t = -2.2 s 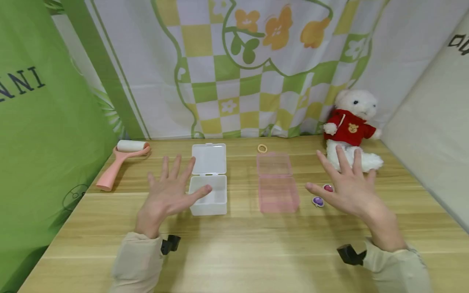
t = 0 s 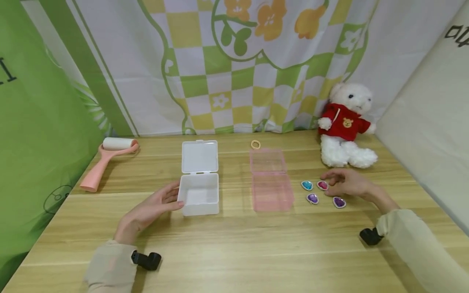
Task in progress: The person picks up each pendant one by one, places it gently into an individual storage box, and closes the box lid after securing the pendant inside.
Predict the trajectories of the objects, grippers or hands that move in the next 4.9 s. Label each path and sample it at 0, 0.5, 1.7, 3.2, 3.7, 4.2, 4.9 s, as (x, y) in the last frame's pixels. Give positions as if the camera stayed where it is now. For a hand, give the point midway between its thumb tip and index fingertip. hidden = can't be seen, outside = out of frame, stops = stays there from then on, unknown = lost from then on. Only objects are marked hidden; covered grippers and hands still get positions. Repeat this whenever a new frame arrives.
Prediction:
pink-red gem pendant: (322, 185) (322, 185) (311, 165) (212, 171) (195, 179) (187, 192) hidden
right hand: (325, 185) (323, 185) (313, 168) (217, 173) (199, 182) (191, 196) (191, 200)

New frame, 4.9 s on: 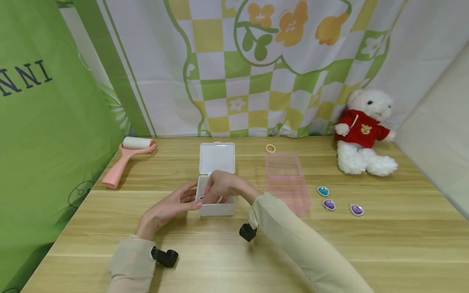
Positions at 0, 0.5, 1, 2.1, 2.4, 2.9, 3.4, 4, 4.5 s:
right hand: (208, 200) (209, 201) (208, 193) (312, 164) (324, 171) (328, 179) (325, 189) (325, 192) (324, 192)

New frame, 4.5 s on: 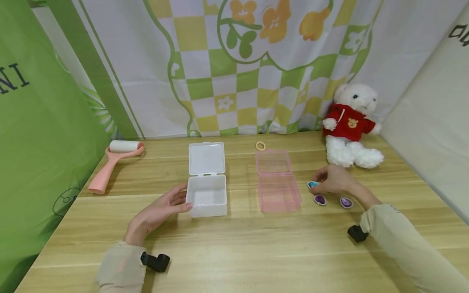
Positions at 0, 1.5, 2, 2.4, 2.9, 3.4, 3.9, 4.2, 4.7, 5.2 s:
turquoise gem pendant: (313, 185) (285, 166) (256, 168) (227, 170) (205, 179) (199, 187) (196, 190) stops
right hand: (314, 187) (289, 168) (259, 169) (231, 173) (211, 183) (205, 190) (204, 194) stops

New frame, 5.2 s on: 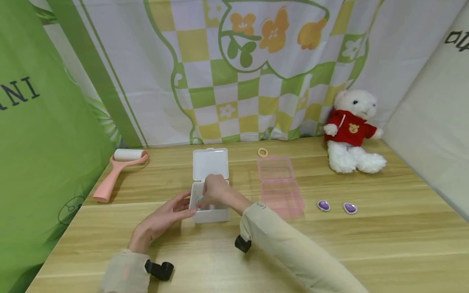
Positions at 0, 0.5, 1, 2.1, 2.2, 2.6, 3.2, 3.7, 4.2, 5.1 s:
purple gem pendant: (350, 208) (350, 208) (350, 208) (350, 208) (350, 208) (350, 208) (351, 207) (351, 207) (348, 200) (316, 181)
right hand: (206, 202) (204, 201) (228, 172) (354, 196) (355, 197) (351, 204) (350, 207) (349, 207) (346, 200) (317, 184)

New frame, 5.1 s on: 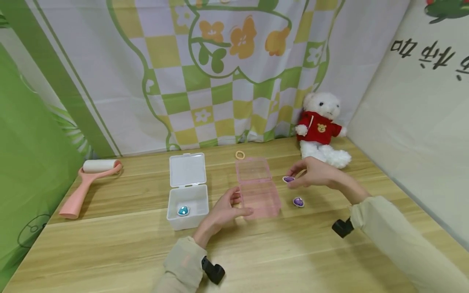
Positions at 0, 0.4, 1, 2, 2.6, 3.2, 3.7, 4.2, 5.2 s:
purple gem pendant: (289, 179) (271, 177) (246, 189) (246, 201) (247, 203) (252, 210) stops
right hand: (290, 182) (272, 180) (252, 191) (252, 204) (252, 205) (256, 192) (295, 185) (303, 193) (300, 203)

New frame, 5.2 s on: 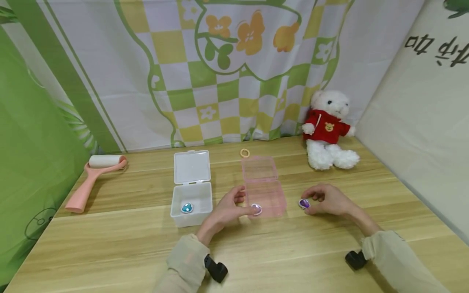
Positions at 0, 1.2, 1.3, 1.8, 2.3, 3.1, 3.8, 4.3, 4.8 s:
purple gem pendant: (304, 203) (291, 182) (289, 182) (272, 182) (260, 188) (260, 196) (260, 198) (261, 201) (262, 202)
right hand: (305, 203) (294, 184) (291, 183) (276, 184) (264, 190) (263, 199) (264, 199) (263, 198) (262, 188)

